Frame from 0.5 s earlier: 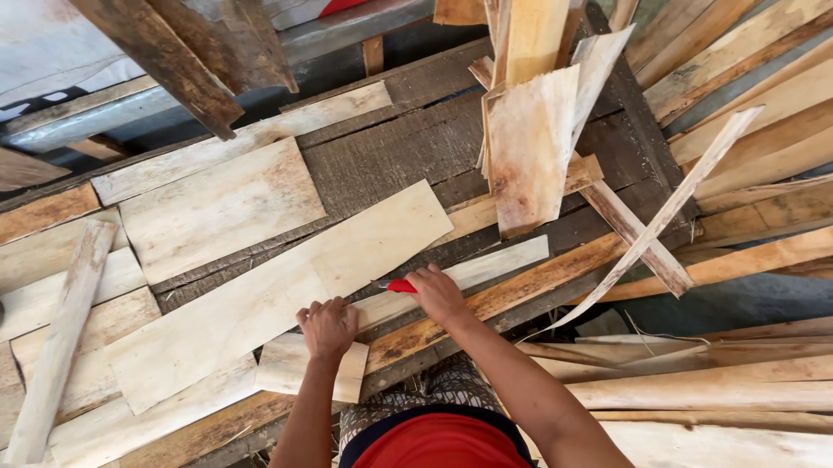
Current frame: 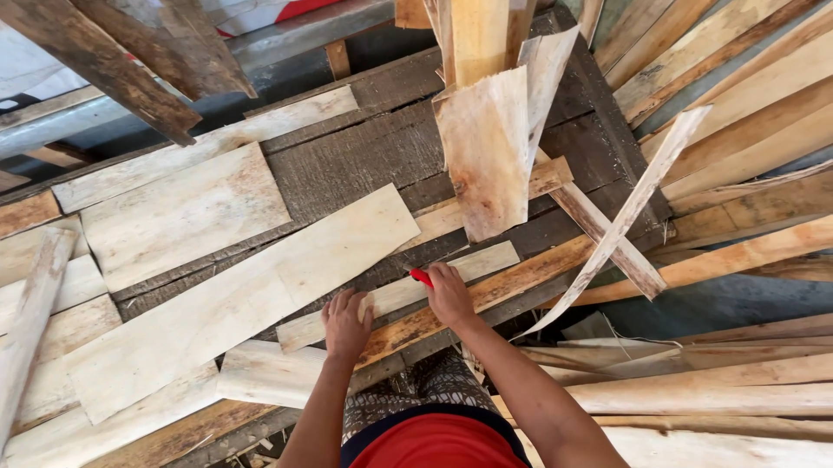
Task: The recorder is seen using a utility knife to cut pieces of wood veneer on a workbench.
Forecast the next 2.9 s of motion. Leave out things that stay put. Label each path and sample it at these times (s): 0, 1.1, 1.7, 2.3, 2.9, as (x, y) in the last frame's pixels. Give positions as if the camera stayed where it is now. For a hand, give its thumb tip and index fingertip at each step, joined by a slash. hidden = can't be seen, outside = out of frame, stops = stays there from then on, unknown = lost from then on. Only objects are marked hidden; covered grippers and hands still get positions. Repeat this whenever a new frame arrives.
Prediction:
red utility knife: (420, 277) (419, 243) (519, 206) (547, 163) (549, 165)
left hand: (372, 307)/(363, 294) (368, 287)/(360, 273) (437, 228)/(425, 209) (476, 192)/(445, 183) (463, 196)/(460, 193)
right hand: (425, 285)/(428, 275) (414, 248)/(414, 234) (510, 198)/(516, 200) (535, 157)/(545, 150) (537, 157)/(540, 155)

